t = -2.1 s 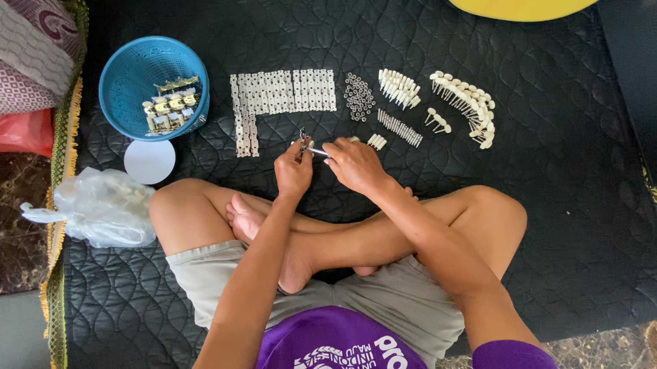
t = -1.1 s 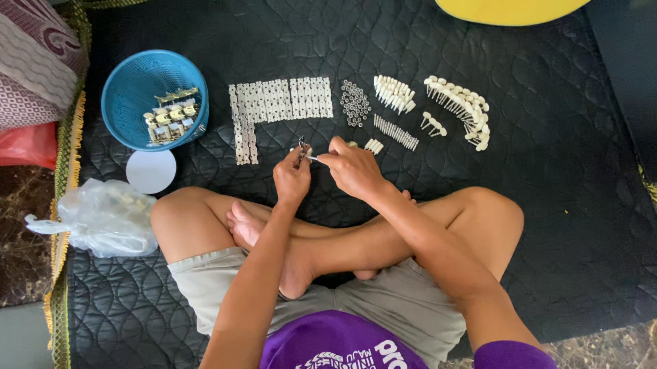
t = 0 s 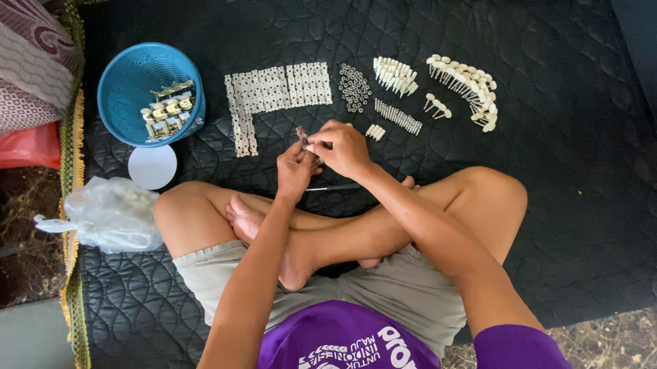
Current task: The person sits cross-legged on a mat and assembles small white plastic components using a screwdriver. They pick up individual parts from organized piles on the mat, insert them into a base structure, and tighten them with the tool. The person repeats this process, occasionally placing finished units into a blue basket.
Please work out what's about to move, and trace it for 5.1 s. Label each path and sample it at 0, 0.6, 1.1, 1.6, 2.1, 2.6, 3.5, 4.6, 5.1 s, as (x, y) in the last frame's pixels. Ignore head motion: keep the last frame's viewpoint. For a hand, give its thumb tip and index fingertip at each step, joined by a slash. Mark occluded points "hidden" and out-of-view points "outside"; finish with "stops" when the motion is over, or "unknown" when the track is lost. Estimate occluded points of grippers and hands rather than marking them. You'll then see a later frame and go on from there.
metal tuner plate with white knobs: (305, 144) (305, 140) (308, 148) (307, 150) (307, 148) (305, 144) (306, 146) (306, 144) (321, 144)
left hand: (312, 148)/(312, 140) (310, 155)/(312, 147) (315, 156)/(313, 145) (315, 157)/(313, 147) (315, 154)/(313, 144) (314, 158)/(314, 149) (311, 154)/(307, 141) (311, 148)/(305, 136) (330, 150)/(330, 135)
right hand: (312, 146)/(310, 140) (311, 149)/(315, 153) (313, 151)/(320, 154) (312, 152)/(320, 155) (313, 151)/(318, 153) (310, 153)/(316, 151) (321, 144)/(323, 148) (363, 115)/(370, 118) (337, 129)/(329, 123)

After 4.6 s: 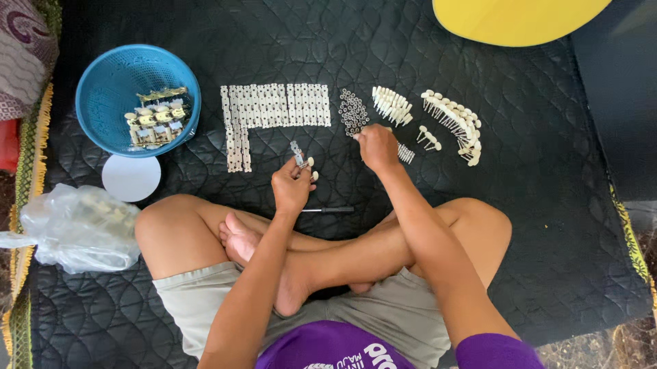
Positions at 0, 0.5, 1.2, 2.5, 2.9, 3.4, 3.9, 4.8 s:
metal tuner plate with white knobs: (302, 163) (320, 165) (308, 160) stops
small white plastic peg: hidden hidden (381, 123) (441, 125) (378, 160) (376, 160) hidden hidden
left hand: (308, 168)/(301, 154) (329, 172)/(328, 156) (319, 166)/(317, 150) (313, 163)/(311, 151) (312, 168)/(312, 151) stops
right hand: (358, 138)/(364, 141) (337, 152)/(328, 145) (382, 124)/(380, 116) (447, 126)/(437, 122) (385, 157)/(378, 153) (382, 158)/(377, 155) (378, 150)/(376, 147) (360, 162)/(367, 149)

